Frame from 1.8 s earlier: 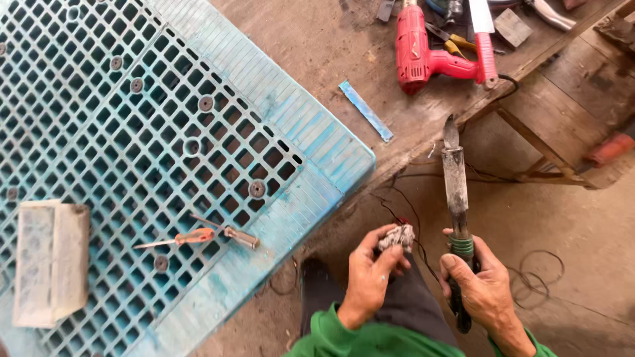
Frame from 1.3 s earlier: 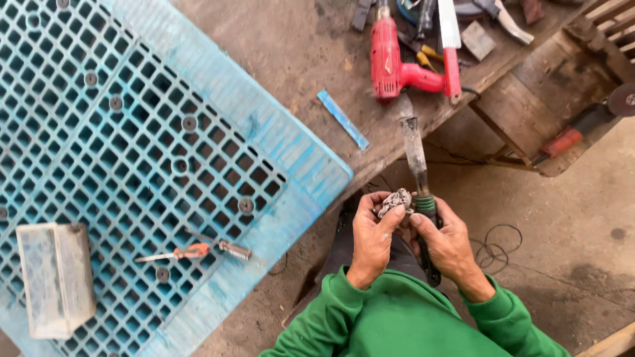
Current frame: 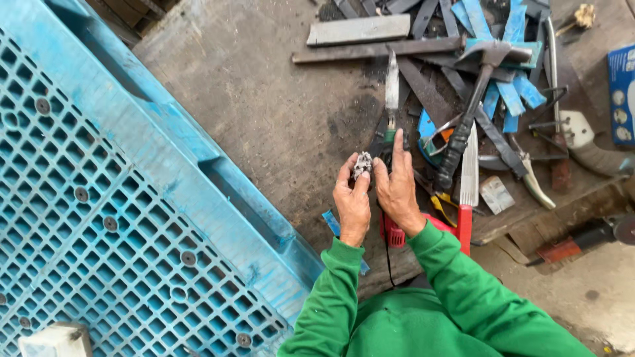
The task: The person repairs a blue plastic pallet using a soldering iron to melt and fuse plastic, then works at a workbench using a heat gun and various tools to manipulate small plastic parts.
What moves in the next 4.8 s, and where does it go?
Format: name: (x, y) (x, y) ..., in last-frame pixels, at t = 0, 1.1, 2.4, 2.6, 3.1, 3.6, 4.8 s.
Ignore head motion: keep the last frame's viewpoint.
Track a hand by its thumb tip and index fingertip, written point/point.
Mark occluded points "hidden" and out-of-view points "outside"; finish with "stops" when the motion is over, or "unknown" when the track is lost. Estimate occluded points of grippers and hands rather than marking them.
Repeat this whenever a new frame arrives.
soldering iron with green and black handle: (391, 124) (362, 122) (362, 122) (362, 122) (362, 124) (361, 121) (370, 157)
crumpled whitish rag: (362, 165) (353, 180) (434, 211) (431, 221) (360, 191) hidden hidden
red heat gun: (397, 230) (399, 205) (462, 212) (461, 210) (442, 202) stops
long rusty metal file: (377, 50) (377, 50) (377, 50) (377, 50) (377, 50) (377, 50) (370, 120)
left hand: (365, 174)/(357, 157) (350, 179)/(350, 170) (437, 216)/(431, 198) (432, 225)/(427, 210) (374, 180)/(349, 178) (378, 164)/(353, 166) (393, 188)/(378, 196)
right hand: (377, 165)/(402, 132) (417, 251)/(420, 222) (497, 230)/(482, 197) (497, 235)/(481, 205) (475, 228)/(461, 199) (475, 190)/(463, 168) (442, 87)/(413, 78)

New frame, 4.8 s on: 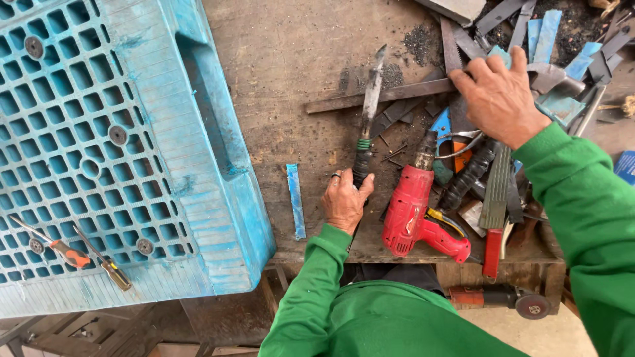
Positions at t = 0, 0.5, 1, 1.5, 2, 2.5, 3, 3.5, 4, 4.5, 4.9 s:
soldering iron with green and black handle: (365, 134) (371, 141) (368, 147) stops
crumpled whitish rag: hidden hidden (322, 248) (332, 298) (381, 296) (413, 284) (415, 277) (310, 301) (77, 293) outside (354, 61)
long blue plastic strip: (296, 201) (296, 201) (296, 201) (299, 203) (315, 231) (400, 261) (408, 247) (403, 263) stops
long rusty metal file: (387, 95) (406, 60) stops
left hand: (371, 176)/(352, 176) (364, 195)/(341, 182) (310, 260)/(313, 239) (302, 229)/(295, 224) (313, 255)/(306, 255) (389, 278)/(386, 276) (401, 255)/(409, 258) (305, 325)/(295, 301) (70, 310)/(50, 305) outside outside
right hand: (474, 100)/(454, 74) (439, 165)/(438, 152) (323, 250)/(323, 238) (335, 298)/(335, 286) (386, 297)/(384, 285) (417, 288)/(418, 275) (418, 281)/(421, 269) (319, 304)/(317, 286) (99, 285)/(98, 275) outside outside

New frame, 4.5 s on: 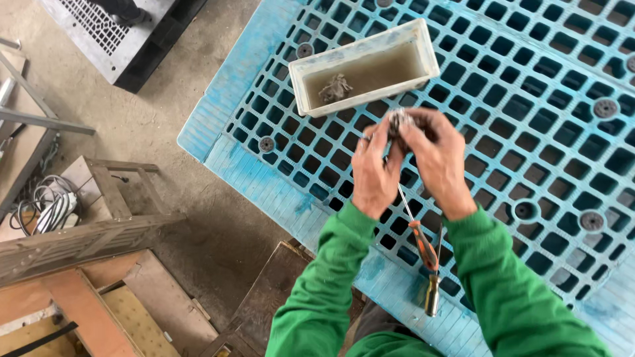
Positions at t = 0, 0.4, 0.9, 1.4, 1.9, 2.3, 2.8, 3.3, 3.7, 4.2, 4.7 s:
crumpled whitish rag: (401, 121) (603, 253) (603, 253) (603, 253) (603, 253) (603, 253) (603, 253) (603, 253) (603, 253) hidden hidden
translucent rectangular plastic tub: (363, 68) (362, 59) (428, 113) outside outside outside outside outside outside hidden hidden
left hand: (398, 142)/(388, 113) (362, 97)/(361, 86) (397, 152)/(408, 139) (566, 267)/(597, 265) outside outside outside outside outside outside (444, 227)/(412, 213)
right hand: (406, 126)/(404, 115) (406, 73)/(404, 50) (485, 113)/(487, 97) outside outside outside outside outside outside outside (446, 308)/(460, 278)

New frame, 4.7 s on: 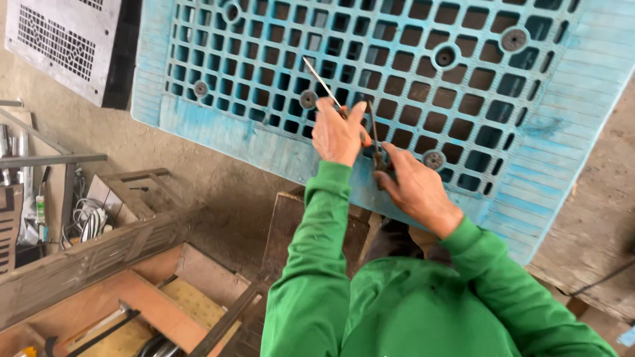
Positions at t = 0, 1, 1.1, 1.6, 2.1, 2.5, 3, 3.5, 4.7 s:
orange-handled screwdriver: (344, 112) (538, 280) (568, 305) outside outside outside outside outside outside
amber-handled screwdriver: (379, 157) hidden hidden outside (603, 349) outside (626, 337) hidden outside
left hand: (364, 104)/(332, 101) (523, 326)/(523, 283) (548, 336)/(553, 298) outside (603, 345)/(594, 336) (633, 350)/(626, 328) outside (594, 307)/(581, 306) (522, 268)/(502, 257)
right hand: (380, 177)/(387, 144) (531, 280)/(521, 270) (551, 302)/(545, 291) outside (613, 354)/(614, 345) outside outside (630, 299)/outside outside

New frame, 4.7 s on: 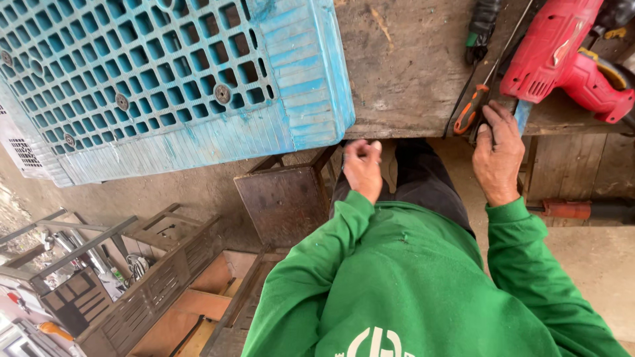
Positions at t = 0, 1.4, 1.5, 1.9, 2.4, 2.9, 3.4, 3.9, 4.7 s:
soldering iron with green and black handle: (484, 18) (484, 18) outside outside (385, 183) (399, 178) (411, 163) stops
left hand: (378, 144)/(367, 142) (341, 94)/(345, 81) (342, 98)/(345, 86) (335, 83)/(338, 72) (350, 107)/(366, 93) (355, 103)/(367, 92) stops
right hand: (485, 128)/(486, 110) (464, 25)/outside (469, 4)/outside (428, 70)/(457, 60) (367, 213)/(386, 198) (382, 213)/(397, 185) (393, 204)/(409, 169) stops

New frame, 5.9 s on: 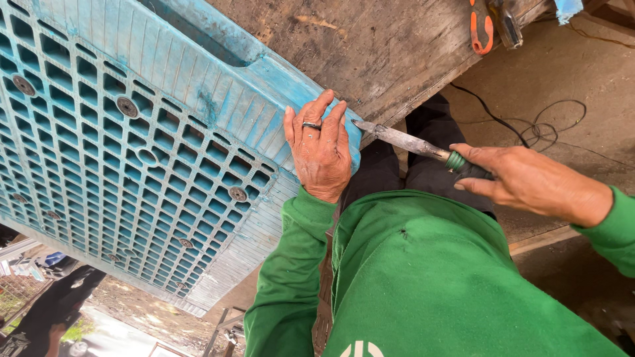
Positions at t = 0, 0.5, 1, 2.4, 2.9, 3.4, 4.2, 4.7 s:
soldering iron with green and black handle: (442, 155) (437, 160) (443, 163) (439, 157) (448, 171) (426, 206) (422, 196) (430, 168)
left hand: (343, 120)/(343, 105) (342, 120)/(342, 104) (343, 120)/(343, 103) (342, 121)/(343, 104) (342, 122)/(343, 106) (354, 127)/(356, 110) (364, 132)/(368, 117) (349, 131)/(356, 116)
right hand: (456, 191)/(451, 144) (450, 198)/(448, 153) (460, 202)/(458, 160) (457, 193)/(451, 152) (460, 206)/(457, 163) (428, 239)/(435, 204) (424, 227)/(426, 194) (443, 205)/(450, 170)

